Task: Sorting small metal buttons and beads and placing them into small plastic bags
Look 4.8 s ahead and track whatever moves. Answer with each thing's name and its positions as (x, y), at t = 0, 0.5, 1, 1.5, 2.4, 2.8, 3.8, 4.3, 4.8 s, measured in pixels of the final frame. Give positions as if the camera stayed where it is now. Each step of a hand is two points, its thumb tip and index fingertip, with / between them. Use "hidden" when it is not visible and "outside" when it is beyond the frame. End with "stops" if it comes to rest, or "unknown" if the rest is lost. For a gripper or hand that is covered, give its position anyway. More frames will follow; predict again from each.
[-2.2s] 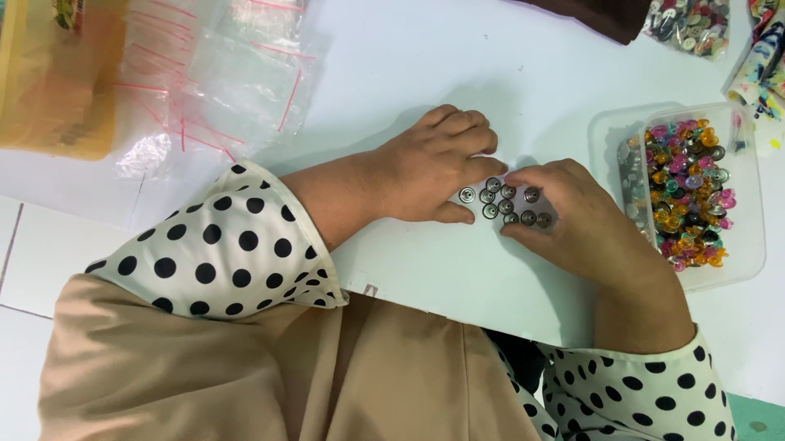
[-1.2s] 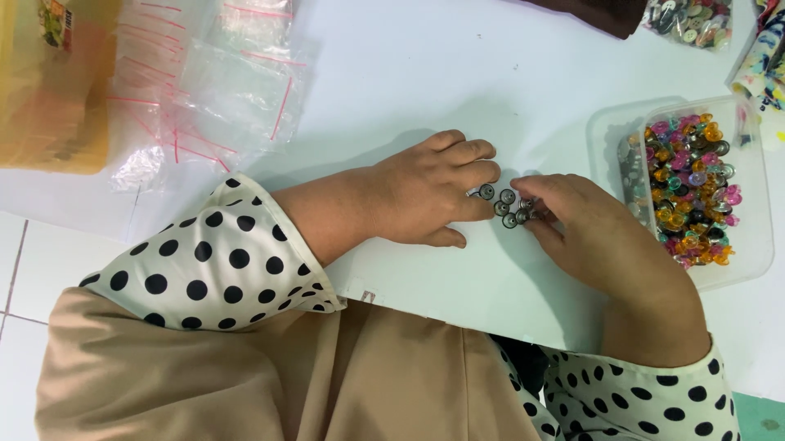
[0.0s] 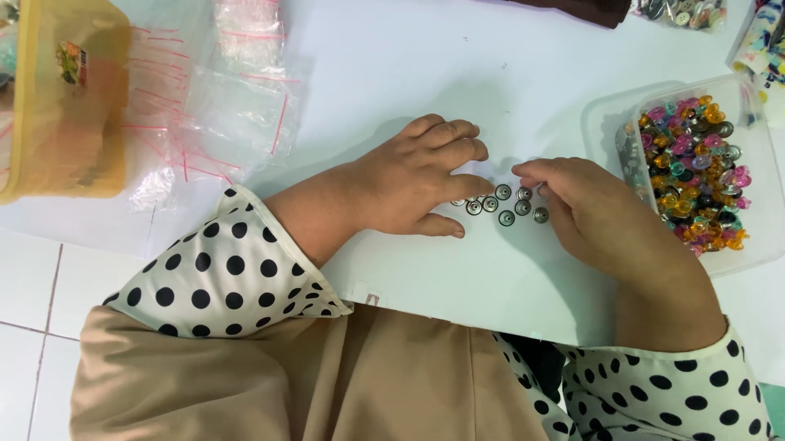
small clear zip bag: hidden hidden hidden hidden hidden hidden hidden (156, 210) (129, 236)
round metal button: hidden (471, 195) (469, 190) (467, 185) (457, 181) stops
left hand: (461, 233)/(485, 190) (448, 211)/(473, 165) (460, 215)/(469, 200) (457, 227)/(473, 187) (451, 225)/(472, 181) (453, 224)/(475, 176) (393, 264)/(396, 222) (200, 262)/(160, 227) (126, 251)/(123, 252)
right hand: (546, 193)/(519, 170) (550, 192)/(519, 164) (545, 198)/(523, 172) (552, 196)/(520, 173) (542, 196)/(508, 168) (523, 206)/(487, 176) (545, 157)/(538, 125) (325, 218)/(315, 222) (294, 233)/(284, 227)

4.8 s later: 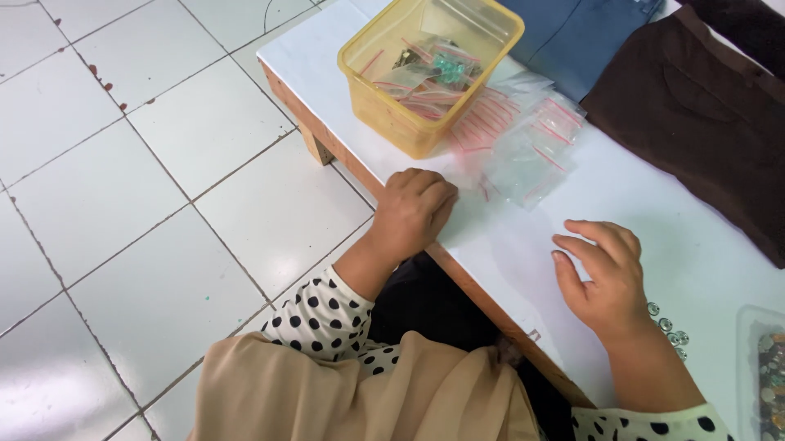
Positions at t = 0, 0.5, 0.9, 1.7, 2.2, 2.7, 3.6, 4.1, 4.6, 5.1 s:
small clear zip bag: (466, 186) (768, 283) (762, 297) (727, 283) (729, 271) (706, 270) (699, 275) (709, 275) (709, 284) (704, 286)
round metal button: (674, 330) (674, 330) (674, 330) (674, 330) (674, 330) (668, 323) (665, 273) (673, 271) hidden hidden
round metal button: (671, 348) (671, 348) (671, 348) (671, 348) (671, 348) (671, 348) (666, 340) (707, 301) (682, 284) hidden
left hand: (456, 192)/(450, 192) (757, 270)/(753, 274) (732, 264)/(757, 226) (714, 304)/(775, 262) (724, 294)/(755, 256) (699, 294)/(734, 259) (683, 304)/(727, 271) (690, 304)/(750, 269) (688, 315)/(752, 277) (709, 312)/(742, 278)
right hand: (560, 250)/(557, 242) outside (753, 290)/(750, 292) (743, 291)/(730, 282) (716, 297)/(714, 285) (682, 323)/(664, 319) (672, 352)/(670, 340) (716, 306)/(718, 306) (729, 298)/(749, 297) (718, 299)/(723, 310)

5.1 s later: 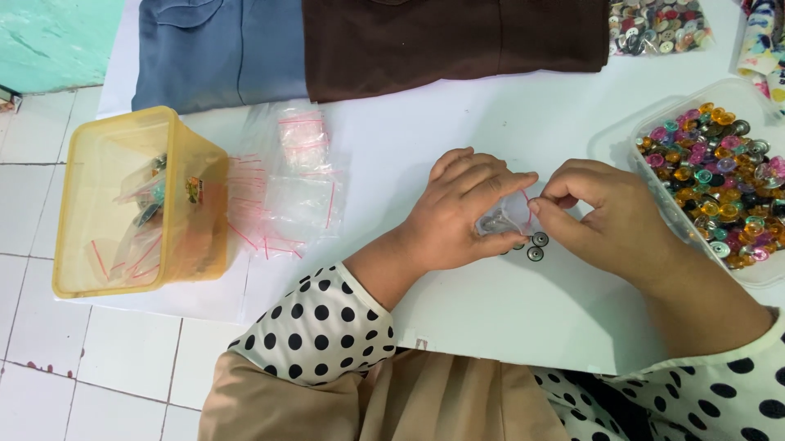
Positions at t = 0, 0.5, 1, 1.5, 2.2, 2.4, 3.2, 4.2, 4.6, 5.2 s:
small clear zip bag: (508, 214) (499, 203) (498, 201) (497, 207) (499, 199) (506, 211) (497, 197) (494, 189) (494, 190) (483, 176)
round metal button: (540, 239) (537, 238) (541, 227) (535, 211) hidden hidden hidden hidden hidden hidden
round metal button: (535, 254) (535, 254) (535, 254) (535, 254) (531, 241) (557, 215) hidden hidden hidden hidden
left hand: (530, 237)/(530, 181) (519, 224)/(519, 172) (520, 232)/(521, 170) (518, 240)/(522, 176) (515, 228)/(519, 165) (527, 244)/(532, 176) (521, 224)/(518, 161) (516, 217)/(513, 154) (515, 217)/(515, 155) (510, 204)/(499, 141)
right hand: (539, 204)/(550, 213) (552, 249)/(542, 253) (548, 227)/(532, 232) (543, 205)/(540, 207) (539, 244)/(535, 247) (568, 214)/(565, 222) (533, 228)/(520, 230) (538, 223)/(535, 218) (528, 237)/(523, 239) (537, 204)/(531, 192)

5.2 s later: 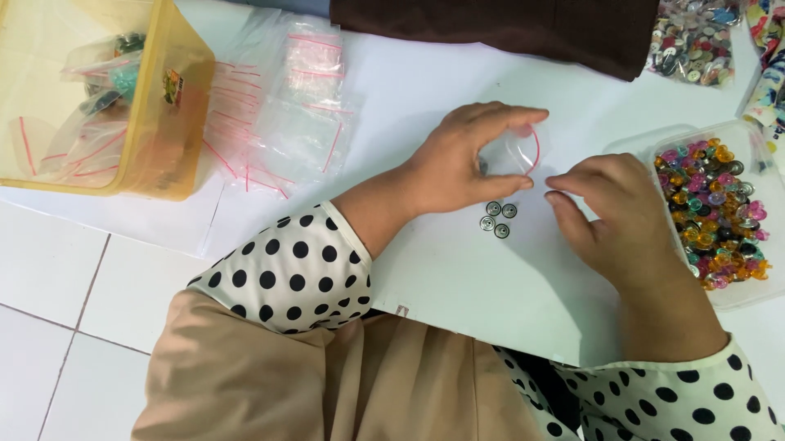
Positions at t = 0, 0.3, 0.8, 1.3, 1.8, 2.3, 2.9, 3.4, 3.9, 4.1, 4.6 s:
small clear zip bag: (513, 152) (515, 159) (526, 195) (518, 156) (532, 200) (513, 146) (530, 193) (509, 157) (501, 152) (510, 171) (524, 186)
round metal button: (487, 223) (487, 223) (487, 223) (487, 223) (487, 223) (487, 223) (483, 226) (480, 228) (491, 227) (560, 208) hidden
round metal button: (509, 211) (510, 210) (534, 196) hidden hidden hidden hidden hidden hidden hidden hidden
round metal button: (502, 230) (502, 230) (503, 231) (504, 232) (535, 203) hidden hidden hidden hidden hidden hidden
left hand: (529, 187)/(542, 119) (531, 189)/(548, 120) (536, 227)/(567, 165) (529, 186)/(549, 119) (538, 232)/(572, 170) (532, 184)/(541, 108) (538, 227)/(568, 161) (527, 190)/(536, 114) (512, 182)/(529, 112) (520, 202)/(540, 135) (531, 210)/(551, 151)
right hand: (552, 193)/(550, 180) (516, 206)/(511, 203) (573, 194)/(579, 176) (508, 231)/(507, 232) (579, 207)/(586, 184) (502, 212)/(498, 205) (578, 204)/(588, 187) (485, 234)/(480, 237) (495, 230)/(489, 225) (552, 218)/(564, 209) (529, 206)/(564, 179)

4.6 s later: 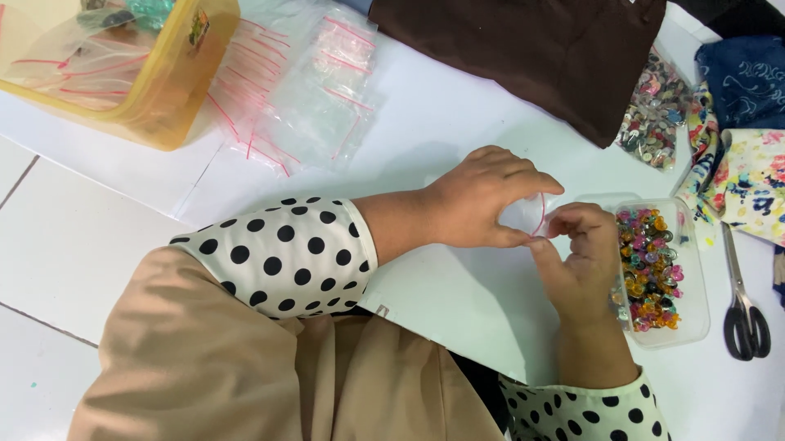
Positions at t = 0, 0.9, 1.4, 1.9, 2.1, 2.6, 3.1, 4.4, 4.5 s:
small clear zip bag: (529, 216) (538, 227) (532, 225) (554, 196) (552, 189) stops
left hand: (527, 239)/(560, 190) (540, 222)/(547, 214) (533, 214)/(532, 220) (523, 226)/(538, 185) (520, 218)/(537, 184) (517, 226)/(541, 182) (520, 224)/(545, 171) (527, 212)/(548, 183) (525, 210)/(543, 186)
right hand: (532, 234)/(565, 217) (569, 228)/(578, 222) (562, 228)/(576, 214) (541, 224)/(562, 194) (532, 229)/(562, 190) (526, 234)/(552, 194) (531, 229)/(552, 199) (536, 226)/(560, 202) (534, 229)/(557, 203)

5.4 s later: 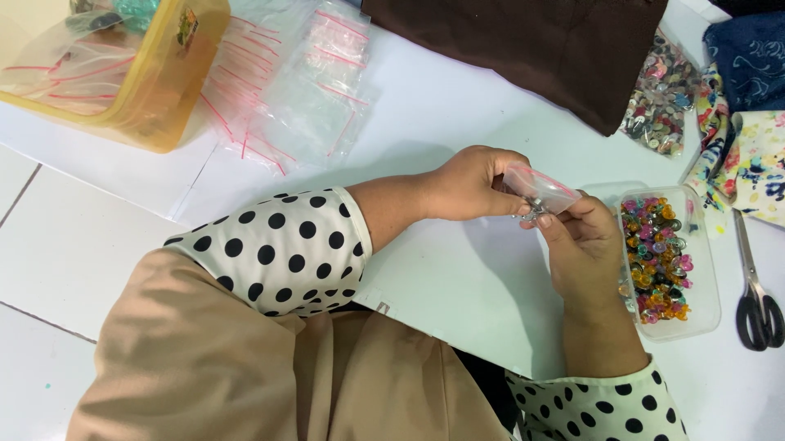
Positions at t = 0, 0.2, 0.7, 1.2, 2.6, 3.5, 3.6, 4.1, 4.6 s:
small clear zip bag: (540, 194) (546, 189) (553, 183) (554, 177) (512, 205) (352, 230) (271, 197) outside outside
left hand: (524, 208)/(531, 193) (531, 214)/(534, 201) (523, 222)/(538, 197) (522, 211)/(543, 182) (503, 197)/(516, 186) (357, 215)/(370, 207) (271, 168)/(275, 172) outside (226, 193)/(228, 154)
right hand: (539, 216)/(552, 206) (544, 214)/(558, 207) (557, 206)/(575, 196) (537, 216)/(561, 188) (522, 207)/(523, 208) (438, 203)/(440, 206) (387, 143)/(390, 146) outside (273, 153)/(275, 154)

